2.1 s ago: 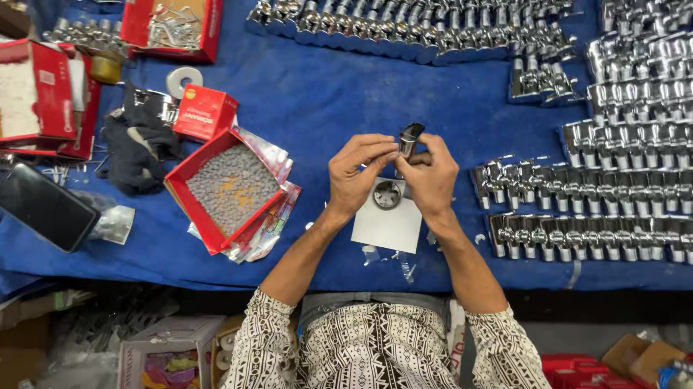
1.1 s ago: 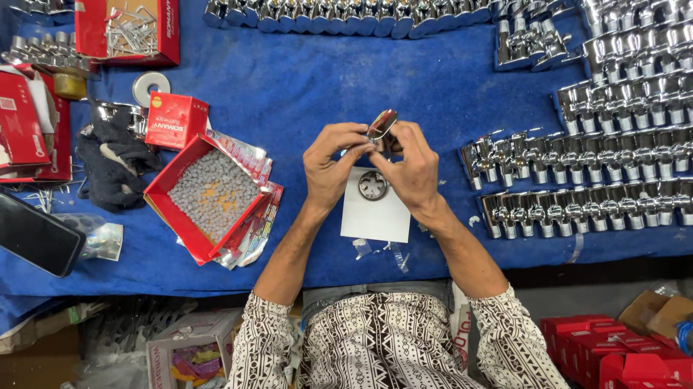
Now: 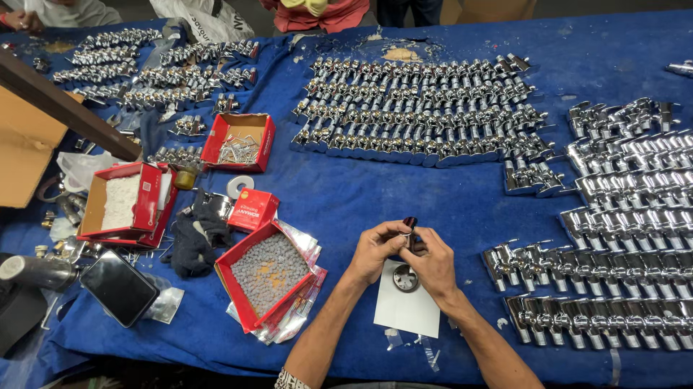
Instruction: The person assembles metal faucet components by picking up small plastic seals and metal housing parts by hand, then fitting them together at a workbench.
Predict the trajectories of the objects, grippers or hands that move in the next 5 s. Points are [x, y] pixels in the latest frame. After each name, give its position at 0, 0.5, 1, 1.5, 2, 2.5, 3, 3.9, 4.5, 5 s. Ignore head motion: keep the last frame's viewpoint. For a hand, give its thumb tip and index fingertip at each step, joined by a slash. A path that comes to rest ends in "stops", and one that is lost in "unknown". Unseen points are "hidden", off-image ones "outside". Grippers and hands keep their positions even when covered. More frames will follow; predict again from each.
chrome angle valve faucet: [412, 234] [422, 228] [403, 229] [404, 234] [418, 246] [405, 225] [415, 226] [419, 227] [394, 232] [394, 232]
white-backed hologram sticker sheet: [408, 301] [408, 301] [408, 301] [408, 301] [408, 301] [408, 301] [408, 301] [408, 301] [414, 299] [429, 292]
left hand: [402, 240]/[407, 229] [405, 244]/[411, 228] [390, 232]/[392, 220] [391, 236]/[393, 224] [409, 257]/[415, 248] [396, 233]/[411, 236] [404, 236]/[422, 239] [409, 237]/[424, 241] [401, 244]/[385, 232] [394, 281]/[394, 260]
right hand: [399, 246]/[409, 229] [414, 242]/[417, 220] [407, 238]/[407, 221] [411, 233]/[404, 230] [432, 235]/[427, 223] [448, 263]/[447, 251] [434, 273]/[437, 267] [435, 275]/[431, 269] [433, 279]/[436, 270] [456, 273]/[457, 267]

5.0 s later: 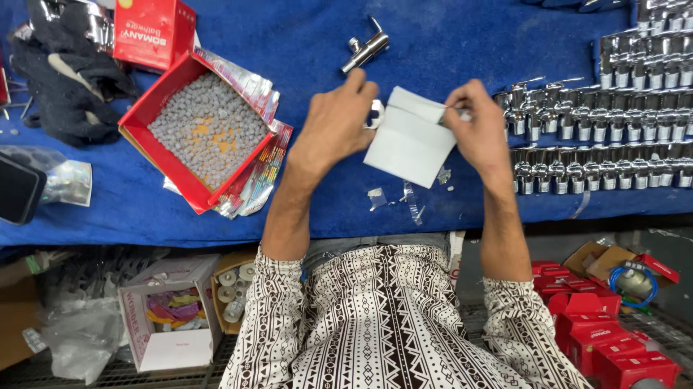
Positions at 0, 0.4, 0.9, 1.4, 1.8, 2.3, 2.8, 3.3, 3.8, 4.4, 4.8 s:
round metal threading die: [372, 113] [348, 109] stops
white-backed hologram sticker sheet: [410, 138] [429, 168] [447, 130] [445, 141] [448, 147] [450, 149] [448, 151] [448, 152] [446, 150] [443, 141] [411, 143]
small hologram sticker strip: hidden hidden hidden hidden hidden hidden hidden hidden [462, 104] [492, 107] [427, 134]
left hand: [366, 127]/[367, 98] [432, 140]/[431, 108] [440, 119]/[450, 105] [438, 121]/[448, 115] [440, 131]/[452, 120] [438, 135]/[450, 119] [437, 136]/[450, 123] [436, 135]/[451, 121] [436, 137]/[455, 121] [424, 129]/[441, 107] [404, 119]/[412, 89]
right hand: [447, 109]/[451, 102] [455, 128]/[457, 122] [448, 117]/[472, 99] [452, 120]/[463, 109] [452, 121]/[466, 112] [453, 122]/[463, 110] [455, 122]/[462, 111] [459, 122]/[462, 115] [468, 114]/[470, 110] [501, 108]/[505, 106] [430, 137]/[429, 128]

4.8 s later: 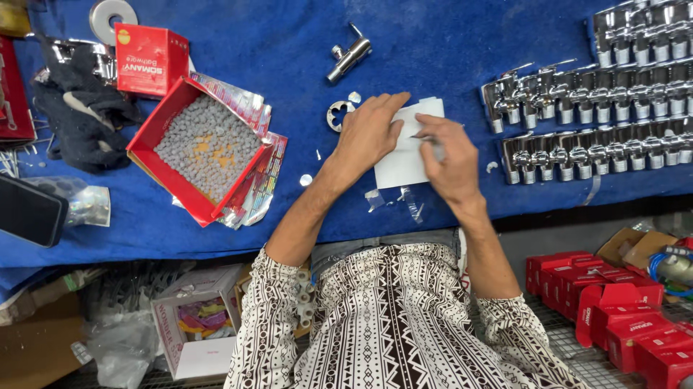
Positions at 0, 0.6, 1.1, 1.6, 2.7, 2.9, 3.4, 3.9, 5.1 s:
round metal threading die: [340, 116] [380, 111] [384, 121] [376, 120] [376, 120] [376, 120] [376, 120] [376, 120] hidden
white-backed hologram sticker sheet: [408, 146] [421, 140] [403, 148] stops
small hologram sticker strip: [422, 136] hidden hidden [407, 71] [413, 86] [416, 97] [418, 102] [416, 102] [368, 149]
left hand: [401, 122]/[408, 92] [379, 129]/[385, 90] [380, 88]/[386, 80] [399, 84]/[401, 78] [409, 96]/[411, 94] [410, 101]/[411, 100] [404, 107]/[410, 81] [409, 95]/[409, 98] [404, 131]/[406, 96]
right hand: [428, 139]/[426, 130] [417, 147]/[427, 134] [442, 99]/[447, 103] [418, 72]/[420, 78] [423, 81]/[423, 75] [421, 87]/[423, 83] [426, 92]/[429, 90] [419, 95]/[426, 96] [370, 156]/[366, 139]

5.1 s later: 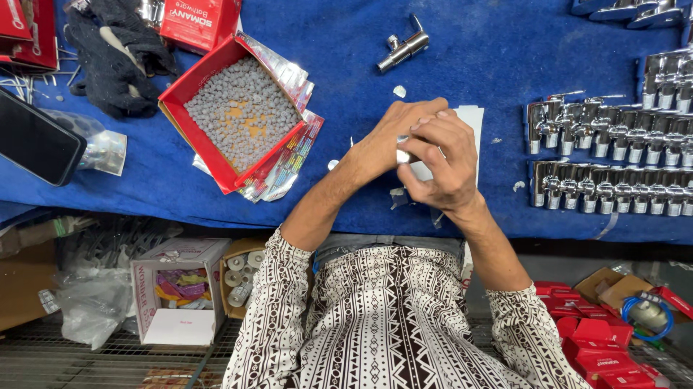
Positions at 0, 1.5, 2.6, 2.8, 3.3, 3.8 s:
round metal threading die: hidden hidden [428, 113] [414, 119] [378, 119] [341, 118]
white-backed hologram sticker sheet: [463, 130] [463, 130] [439, 145] [431, 149] [461, 173] [453, 110]
small hologram sticker strip: [404, 152] [405, 162] [372, 128] [373, 151] hidden hidden
left hand: [436, 140]/[444, 106] [439, 148]/[436, 147] [428, 121]/[425, 79] [415, 125]/[408, 92] [399, 127]/[392, 101] [425, 109]/[422, 102]
right hand: [403, 160]/[406, 142] [425, 127]/[425, 117] [463, 134]/[479, 108] [453, 119]/[467, 94] [476, 137]/[476, 138] [510, 89]/[487, 65]

